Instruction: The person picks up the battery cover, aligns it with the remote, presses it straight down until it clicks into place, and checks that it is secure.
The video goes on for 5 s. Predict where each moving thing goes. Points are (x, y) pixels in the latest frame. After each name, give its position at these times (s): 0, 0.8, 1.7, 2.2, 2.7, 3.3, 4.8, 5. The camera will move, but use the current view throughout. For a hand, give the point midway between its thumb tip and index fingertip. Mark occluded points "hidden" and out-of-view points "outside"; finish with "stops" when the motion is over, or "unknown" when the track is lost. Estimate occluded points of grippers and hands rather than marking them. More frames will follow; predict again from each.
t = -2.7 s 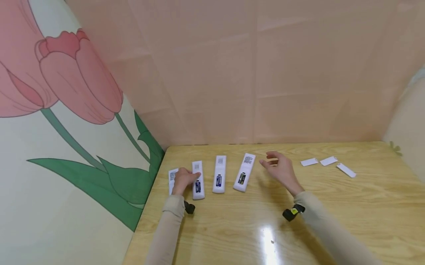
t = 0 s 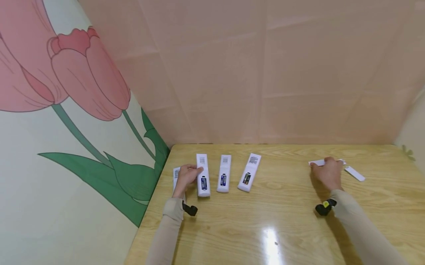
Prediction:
white remote control: (203, 175) (206, 175) (216, 175) (219, 174) (224, 174) (230, 173) (240, 175) (241, 175)
white battery cover: (317, 163) (317, 162) (309, 163) (307, 165) (302, 166) (297, 167) (282, 171) (279, 173)
left hand: (208, 168) (211, 167) (222, 167) (225, 166) (229, 165) (235, 164) (246, 165) (246, 165)
right hand: (326, 163) (329, 159) (322, 159) (317, 160) (313, 159) (308, 160) (292, 164) (289, 166)

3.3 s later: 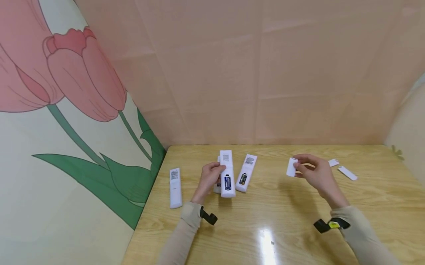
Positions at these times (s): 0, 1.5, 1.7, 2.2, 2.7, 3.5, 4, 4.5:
white remote control: (227, 174) (237, 175) (238, 176) (241, 177) (243, 177) (247, 179) (249, 179) (251, 179)
white battery cover: (292, 167) (278, 171) (275, 173) (269, 175) (264, 176) (260, 180) (258, 181) (256, 183)
left hand: (232, 165) (242, 166) (243, 166) (245, 167) (249, 168) (252, 168) (254, 169) (256, 168)
right hand: (303, 160) (288, 164) (285, 166) (278, 168) (274, 170) (269, 173) (267, 175) (265, 176)

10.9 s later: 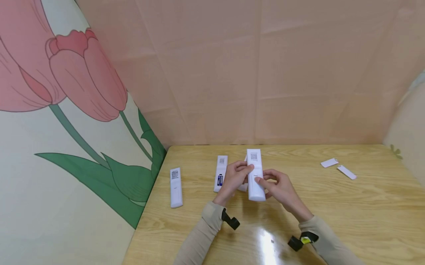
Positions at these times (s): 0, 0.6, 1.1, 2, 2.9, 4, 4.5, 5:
white remote control: (255, 174) (255, 175) (255, 175) (244, 173) (230, 172) (217, 166) (208, 167) (200, 168)
white battery cover: (256, 185) (257, 186) (256, 186) (245, 184) (232, 182) (218, 176) (210, 176) (202, 177)
left hand: (261, 164) (260, 164) (260, 165) (249, 164) (233, 163) (220, 160) (210, 160) (203, 162)
right hand: (265, 176) (265, 177) (265, 177) (258, 183) (244, 181) (231, 175) (222, 177) (214, 178)

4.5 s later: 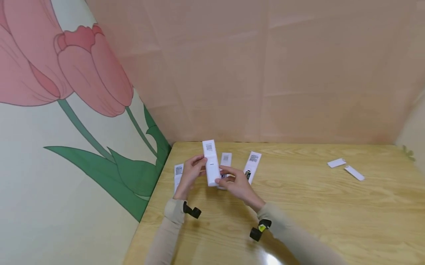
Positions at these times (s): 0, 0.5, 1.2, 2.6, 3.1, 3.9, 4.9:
white remote control: (212, 163) (203, 164) (200, 166) (198, 173) stops
white battery cover: (213, 173) (205, 174) (201, 175) (199, 180) (198, 182) (198, 182) hidden
left hand: (214, 156) (207, 158) (203, 161) (202, 169) (200, 170) (201, 169) (215, 164)
right hand: (225, 174) (217, 174) (213, 175) (209, 179) (208, 182) (209, 180) (239, 168)

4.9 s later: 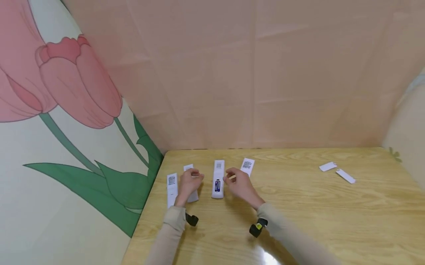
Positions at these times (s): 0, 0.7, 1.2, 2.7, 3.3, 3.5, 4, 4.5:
left hand: (209, 173) (220, 174) (223, 173) (224, 173) stops
right hand: (232, 176) (254, 170) (269, 165) (315, 160) (333, 162) (336, 163) stops

